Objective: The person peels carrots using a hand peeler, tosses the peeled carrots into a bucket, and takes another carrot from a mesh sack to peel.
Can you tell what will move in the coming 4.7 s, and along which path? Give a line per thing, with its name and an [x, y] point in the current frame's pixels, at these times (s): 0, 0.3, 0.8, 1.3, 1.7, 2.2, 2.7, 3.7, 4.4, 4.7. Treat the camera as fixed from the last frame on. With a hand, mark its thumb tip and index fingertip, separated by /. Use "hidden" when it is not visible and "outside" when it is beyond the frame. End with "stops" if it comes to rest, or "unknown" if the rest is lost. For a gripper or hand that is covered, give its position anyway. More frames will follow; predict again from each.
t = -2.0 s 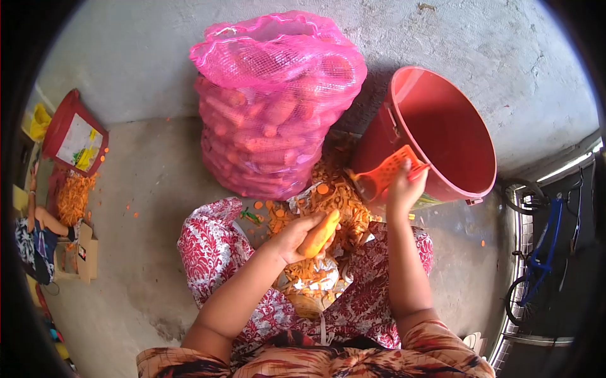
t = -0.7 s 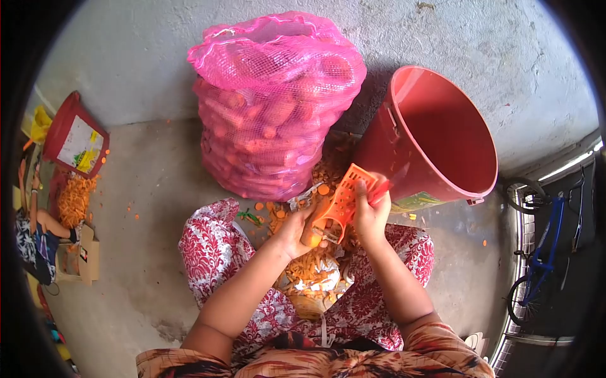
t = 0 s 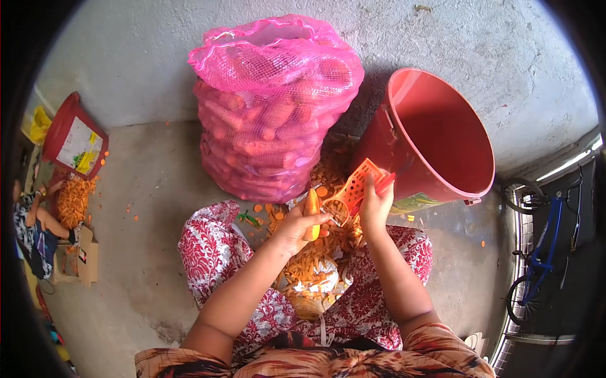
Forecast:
tapered peeled carrot: [312, 215] [313, 216] [312, 216] [312, 216] [315, 212] [317, 225] [317, 223] [320, 228] [319, 236] [320, 227]
orange plastic peeler-grater: [354, 191] [354, 191] [358, 189] [357, 189] [338, 202] [331, 204] [376, 179] [384, 174] [339, 201] [377, 180]
small red-handled knife: [389, 179] [389, 179] [395, 178] [395, 178] [379, 182] [367, 186] [412, 173] [423, 164] [375, 183] [417, 169]
left hand: [325, 216]/[321, 201] [326, 217]/[323, 203] [318, 210]/[322, 205] [316, 207]/[322, 204] [308, 196]/[325, 198] [314, 199]/[329, 200] [317, 203]/[333, 213] [320, 206]/[336, 225] [321, 208]/[335, 214] [320, 206]/[333, 211]
right hand: [370, 174]/[373, 172] [370, 174]/[371, 171] [376, 172]/[376, 171] [375, 173]/[376, 170] [352, 181]/[354, 176] [342, 186]/[349, 181] [390, 168]/[392, 165] [406, 157]/[403, 158] [352, 182]/[357, 178] [395, 164]/[396, 164]

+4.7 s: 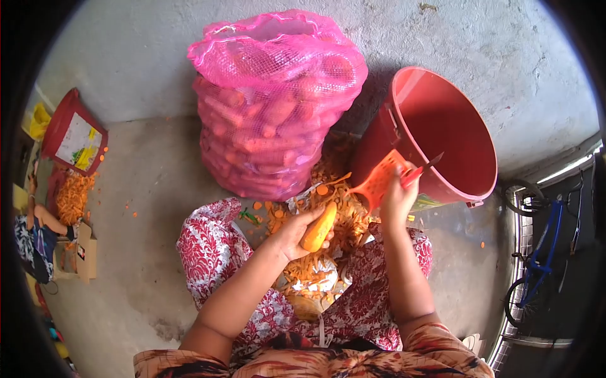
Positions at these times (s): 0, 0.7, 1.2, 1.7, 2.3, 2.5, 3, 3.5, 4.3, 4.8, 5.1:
orange plastic peeler-grater: [379, 180] [364, 190] [340, 202] [360, 185] [346, 199] [343, 200] [365, 189] [334, 206] [380, 184] [363, 185] [352, 195]
small red-handled knife: [420, 170] [410, 178] [381, 190] [397, 174] [386, 185] [386, 190] [409, 187] [377, 193] [427, 177] [402, 178] [397, 185]
left hand: [319, 206]/[333, 212] [313, 203]/[328, 209] [314, 201]/[331, 201] [321, 202]/[336, 208] [312, 201]/[328, 204] [317, 204]/[332, 209] [312, 201]/[325, 205] [315, 197]/[329, 198] [316, 205]/[334, 205] [318, 211]/[332, 217] [314, 207]/[326, 212]
right hand: [398, 165]/[399, 164] [379, 174]/[385, 169] [353, 185]/[361, 180] [377, 169]/[381, 169] [360, 179]/[365, 175] [361, 180]/[367, 177] [383, 176]/[387, 173] [348, 187]/[354, 182] [402, 169]/[402, 167] [381, 170]/[384, 169] [369, 179]/[376, 175]

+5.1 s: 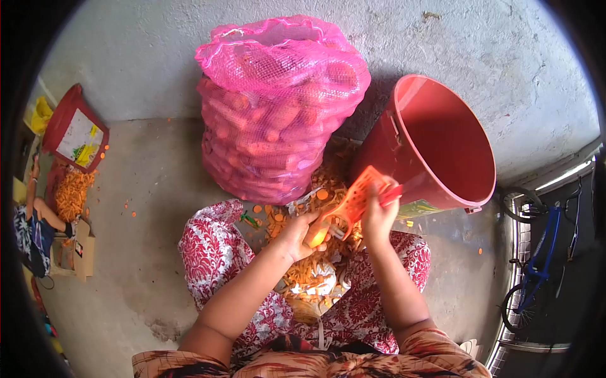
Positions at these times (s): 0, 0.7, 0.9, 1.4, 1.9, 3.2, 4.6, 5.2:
tapered peeled carrot: [318, 231] [319, 225] [318, 230] [322, 230] [320, 225] [327, 231] [316, 213] [314, 212]
orange plastic peeler-grater: [354, 199] [352, 201] [337, 209] [339, 210] [346, 208] [370, 188] [329, 246] [341, 236]
small red-handled knife: [399, 190] [399, 190] [381, 198] [382, 197] [390, 195] [405, 181] [324, 221] [344, 207]
left hand: [317, 211]/[329, 215] [318, 206]/[333, 208] [318, 203]/[333, 204] [319, 202]/[335, 204] [315, 205]/[330, 211] [321, 209]/[335, 221] [323, 222]/[319, 209] [323, 210]/[320, 207]
right hand: [372, 184]/[378, 180] [373, 183]/[377, 178] [353, 191]/[359, 186] [356, 192]/[363, 188] [362, 188]/[369, 184] [388, 175]/[391, 174] [326, 234]/[327, 233] [342, 218]/[344, 214]

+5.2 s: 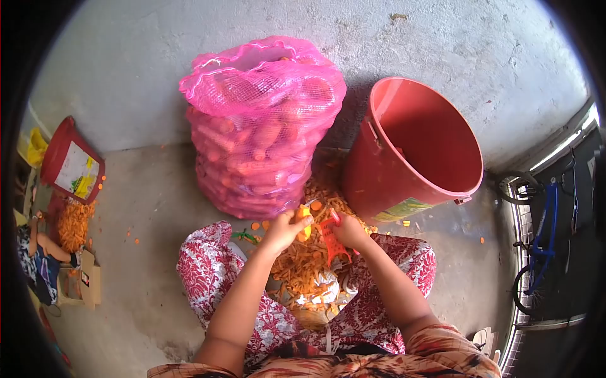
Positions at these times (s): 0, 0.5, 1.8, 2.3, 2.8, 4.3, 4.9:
tapered peeled carrot: [303, 222] [306, 209] [307, 218] [307, 222] [309, 222] hidden hidden
orange plastic peeler-grater: [333, 243] [336, 246] [326, 254] [326, 255] [328, 251] [330, 267] [324, 267]
small red-handled knife: [333, 215] [337, 216] [321, 227] [321, 227] [322, 226] [306, 251] [293, 250]
left hand: [311, 220]/[309, 217] [304, 216]/[301, 205] [311, 227]/[305, 212] [312, 231]/[307, 222] [314, 231]/[308, 220] [282, 71]/[273, 64] [244, 105]/[236, 106]
right hand: [332, 226]/[334, 222] [331, 230]/[330, 225] [323, 240]/[326, 236] [322, 241]/[322, 235] [322, 238]/[322, 233] [323, 260]/[321, 259] [308, 254]/[307, 251]

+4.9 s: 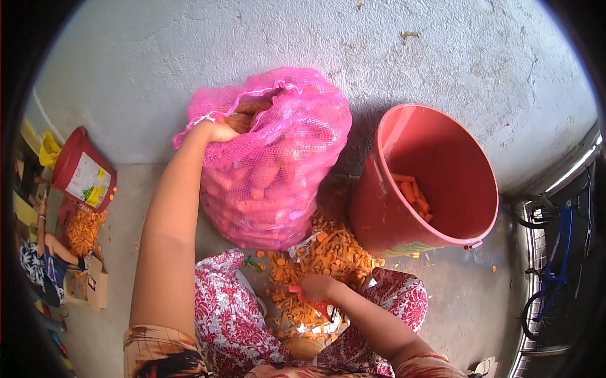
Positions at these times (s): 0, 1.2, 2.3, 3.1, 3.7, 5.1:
thick unpeeled carrot: hidden [251, 99] [253, 253] [288, 264] [288, 261] [295, 270]
orange plastic peeler-grater: [321, 307] [320, 296] [321, 292] [315, 300] [332, 274] [345, 272]
small red-handled knife: [291, 288] [291, 276] [313, 263] [301, 266] [330, 238] [346, 237]
left hand: [243, 141]/[238, 140] [250, 93]/[251, 99] [249, 253]/[248, 247] [284, 268]/[277, 267] [278, 266]/[277, 265] [286, 276]/[288, 271]
right hand: [305, 294]/[305, 290] [302, 281]/[306, 278] [317, 277]/[323, 270] [312, 281]/[320, 274] [337, 251]/[344, 248] [349, 252]/[355, 250]

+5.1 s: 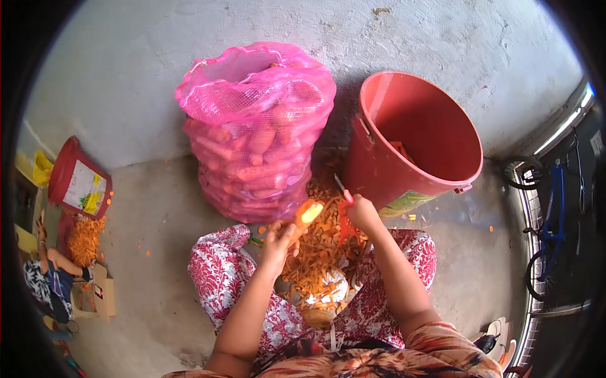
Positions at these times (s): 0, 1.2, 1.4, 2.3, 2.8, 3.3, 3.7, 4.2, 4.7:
thick unpeeled carrot: [301, 220] [301, 219] [301, 223] [317, 237] [312, 232] [307, 230] [309, 235] [307, 227] [304, 220]
orange plastic peeler-grater: [347, 225] [329, 252] [332, 255] [336, 259] [342, 226] [336, 211] [320, 216] [326, 212] [348, 205]
small red-handled knife: [344, 191] [320, 226] [322, 229] [339, 209] [348, 197] [358, 190] [347, 192] [356, 192] [374, 182]
left hand: [293, 225]/[294, 222] [296, 229]/[292, 225] [302, 231]/[295, 225] [307, 248]/[318, 231] [304, 236]/[308, 217] [297, 217]/[312, 221] [303, 221]/[321, 222] [299, 214]/[322, 216] [304, 222]/[300, 210]
right hand: [348, 205]/[353, 204] [321, 241]/[324, 237] [322, 244]/[324, 239] [329, 243]/[332, 242] [344, 211]/[348, 209] [344, 191]/[347, 193] [328, 196]/[332, 192] [336, 192]/[340, 189] [359, 184]/[363, 184]

